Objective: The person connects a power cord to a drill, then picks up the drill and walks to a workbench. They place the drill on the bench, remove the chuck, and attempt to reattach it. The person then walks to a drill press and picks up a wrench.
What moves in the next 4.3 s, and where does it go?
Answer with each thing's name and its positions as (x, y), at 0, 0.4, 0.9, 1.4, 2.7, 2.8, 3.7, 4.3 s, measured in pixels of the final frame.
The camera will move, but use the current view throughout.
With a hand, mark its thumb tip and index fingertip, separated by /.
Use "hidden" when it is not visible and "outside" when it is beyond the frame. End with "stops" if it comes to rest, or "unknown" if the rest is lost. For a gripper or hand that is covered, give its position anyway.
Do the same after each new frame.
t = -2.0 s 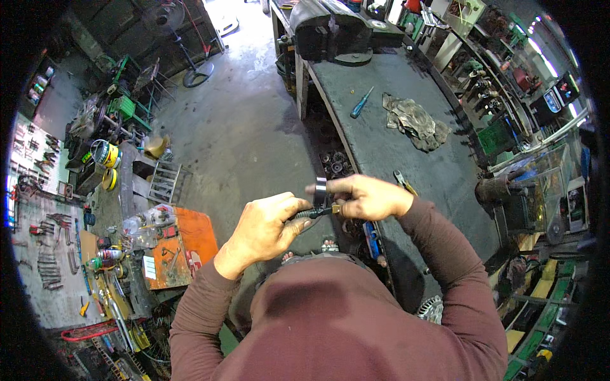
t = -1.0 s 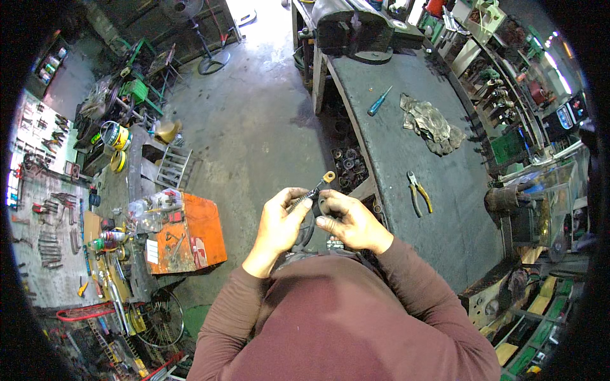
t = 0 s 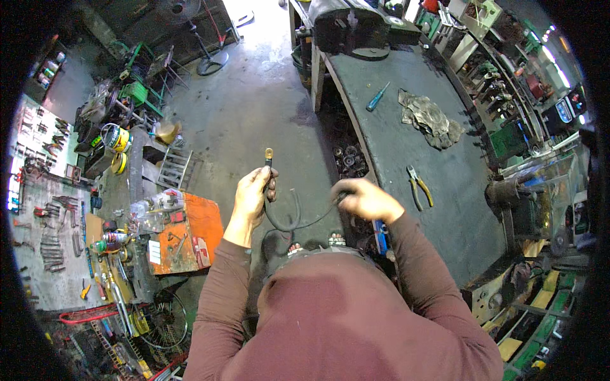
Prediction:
black corrugated cable with ring terminals: (284, 229) (279, 248) (291, 188) (300, 187) (297, 197) (295, 195) (303, 200) (315, 198)
roll of black electrical tape: (341, 196) (317, 205) (302, 200) (338, 165) (322, 198) (321, 201) (318, 206) (338, 211)
left hand: (266, 168)/(274, 176) (168, 212)/(188, 217) (244, 200)/(235, 186) (316, 184)/(317, 177) (309, 203)/(307, 202) (306, 199)/(304, 197) (308, 209)/(308, 205) (323, 207)/(318, 198)
right hand: (341, 204)/(332, 195) (310, 185)/(300, 200) (289, 211)/(290, 201) (322, 165)/(323, 158) (317, 180)/(318, 172) (314, 179)/(316, 180) (314, 196)/(322, 197) (339, 212)/(333, 211)

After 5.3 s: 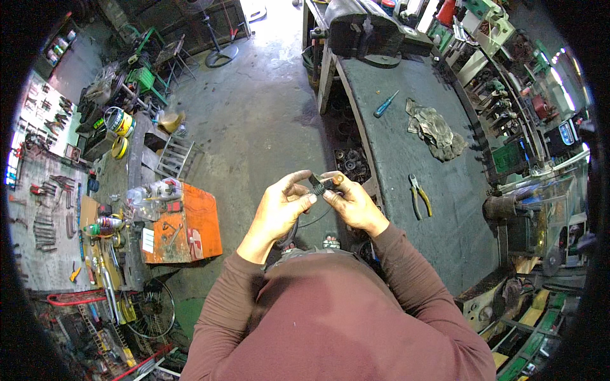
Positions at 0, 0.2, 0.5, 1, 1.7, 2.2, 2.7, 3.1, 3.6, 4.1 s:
black corrugated cable with ring terminals: (307, 198) (308, 194) (302, 189) (303, 192) (320, 206) (311, 205) (311, 209) (311, 215) (309, 207) (304, 200)
roll of black electrical tape: (335, 194) (335, 194) (327, 216) (321, 233) (331, 185) (324, 240) (347, 195) (339, 185) (325, 224) (326, 214)
left hand: (314, 198)/(308, 176) (316, 198)/(314, 184) (310, 193)/(306, 180) (310, 200)/(310, 187) (320, 212)/(318, 201) (314, 214)/(313, 203) (313, 215)/(320, 201) (312, 221)/(316, 207) (312, 217)/(316, 204) (308, 206)/(308, 190)
right hand: (324, 195)/(320, 181) (325, 196)/(321, 184) (332, 224)/(326, 215) (346, 243)/(318, 228) (356, 209)/(329, 194) (352, 250)/(319, 237) (369, 228)/(333, 200) (366, 216)/(332, 194) (353, 239)/(323, 219) (332, 230)/(324, 215)

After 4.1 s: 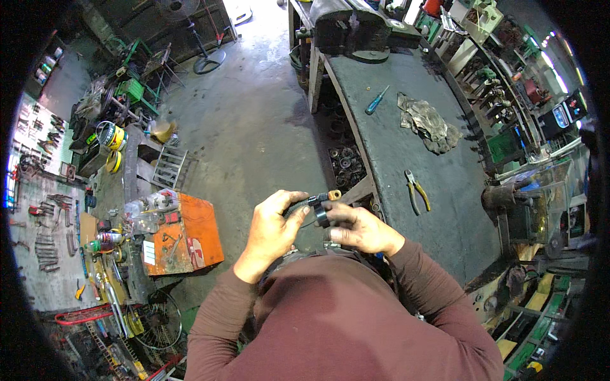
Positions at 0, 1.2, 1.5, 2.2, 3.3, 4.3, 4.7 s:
black corrugated cable with ring terminals: (299, 205) (287, 177) (282, 177) (290, 185) (304, 184) (317, 185) (318, 196)
roll of black electrical tape: (322, 217) (333, 211) (328, 197) (337, 204) (317, 211) (321, 199) (326, 175)
left hand: (304, 211)/(302, 195) (213, 133)/(223, 138) (194, 165)/(201, 162) (297, 200)/(298, 191) (304, 207)/(296, 203) (305, 203)/(311, 187) (313, 202)/(312, 191)
right hand: (329, 234)/(321, 219) (331, 199)/(318, 205) (325, 192)/(316, 196) (334, 191)/(332, 190) (321, 219)/(321, 215) (328, 204)/(318, 197) (337, 190)/(326, 187)

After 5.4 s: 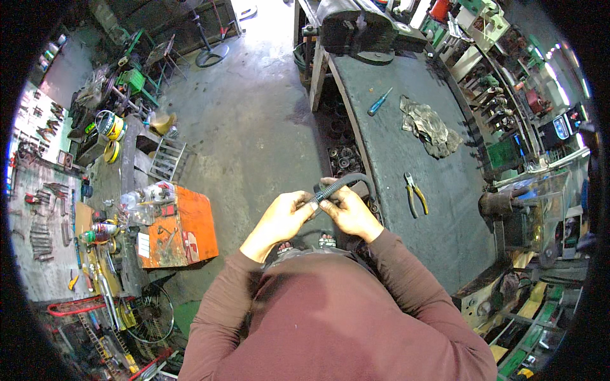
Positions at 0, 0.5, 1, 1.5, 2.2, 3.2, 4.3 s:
black corrugated cable with ring terminals: (330, 190) (329, 183) (324, 185) (328, 185) (333, 189) (317, 197) (269, 209)
roll of black electrical tape: (318, 189) (311, 173) (323, 208) (310, 179) (316, 180) (319, 212) (394, 197)
left hand: (313, 204)/(314, 203) (310, 200)/(308, 197) (305, 198)/(299, 189) (309, 201)/(311, 200) (313, 204)/(315, 204) (305, 206)/(300, 199) (266, 191)/(268, 201)
right hand: (321, 204)/(320, 196) (336, 211)/(335, 191) (329, 216)/(324, 203) (317, 201)/(313, 184) (319, 205)/(317, 184) (319, 220)/(316, 206) (391, 206)/(388, 196)

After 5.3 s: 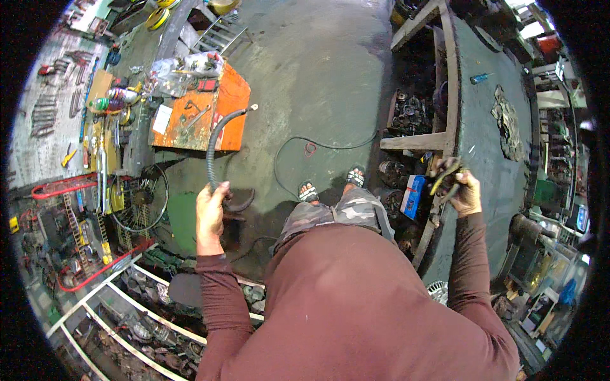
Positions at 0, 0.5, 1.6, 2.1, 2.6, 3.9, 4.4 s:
black corrugated cable with ring terminals: (213, 181) (193, 165) (257, 266) (272, 280) (302, 306) (242, 288) (263, 118)
yellow-handled pliers: (446, 178) (406, 177) (399, 177) (373, 139) (319, 133) (337, 200) (333, 149)
left hand: (222, 182)/(222, 186) (203, 161)/(206, 165) (264, 269)/(265, 274) (278, 279)/(283, 283) (307, 305)/(313, 306) (252, 293)/(252, 290) (273, 130)/(272, 136)
right hand: (459, 175)/(447, 162) (399, 184)/(400, 181) (393, 187)/(398, 186) (370, 151)/(373, 150) (319, 145)/(325, 139) (331, 213)/(342, 206) (325, 151)/(324, 143)

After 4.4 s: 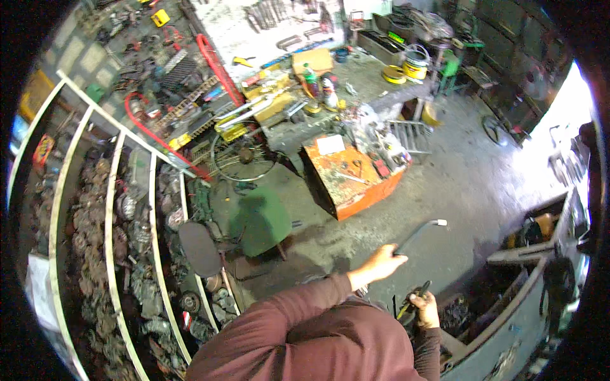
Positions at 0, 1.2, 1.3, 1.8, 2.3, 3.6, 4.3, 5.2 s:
black corrugated cable with ring terminals: (405, 243) (406, 238) (385, 243) (273, 253) (246, 236) (236, 204) (234, 181) (234, 169)
yellow-handled pliers: (414, 299) (420, 204) (402, 209) (294, 253) (251, 190) (228, 216) hidden hidden
left hand: (404, 257)/(396, 257) (367, 238)/(355, 243) (347, 244)/(331, 248) (283, 249)/(285, 251) (244, 223)/(246, 222) (232, 204)/(236, 208) (236, 165)/(237, 168) (235, 160)/(238, 163)
right hand: (411, 296)/(413, 291) (414, 207)/(411, 204) (396, 214)/(394, 211) (310, 261)/(293, 259) (247, 193)/(252, 199) (228, 154)/(230, 150) (254, 151)/(255, 151) (251, 160)/(252, 158)

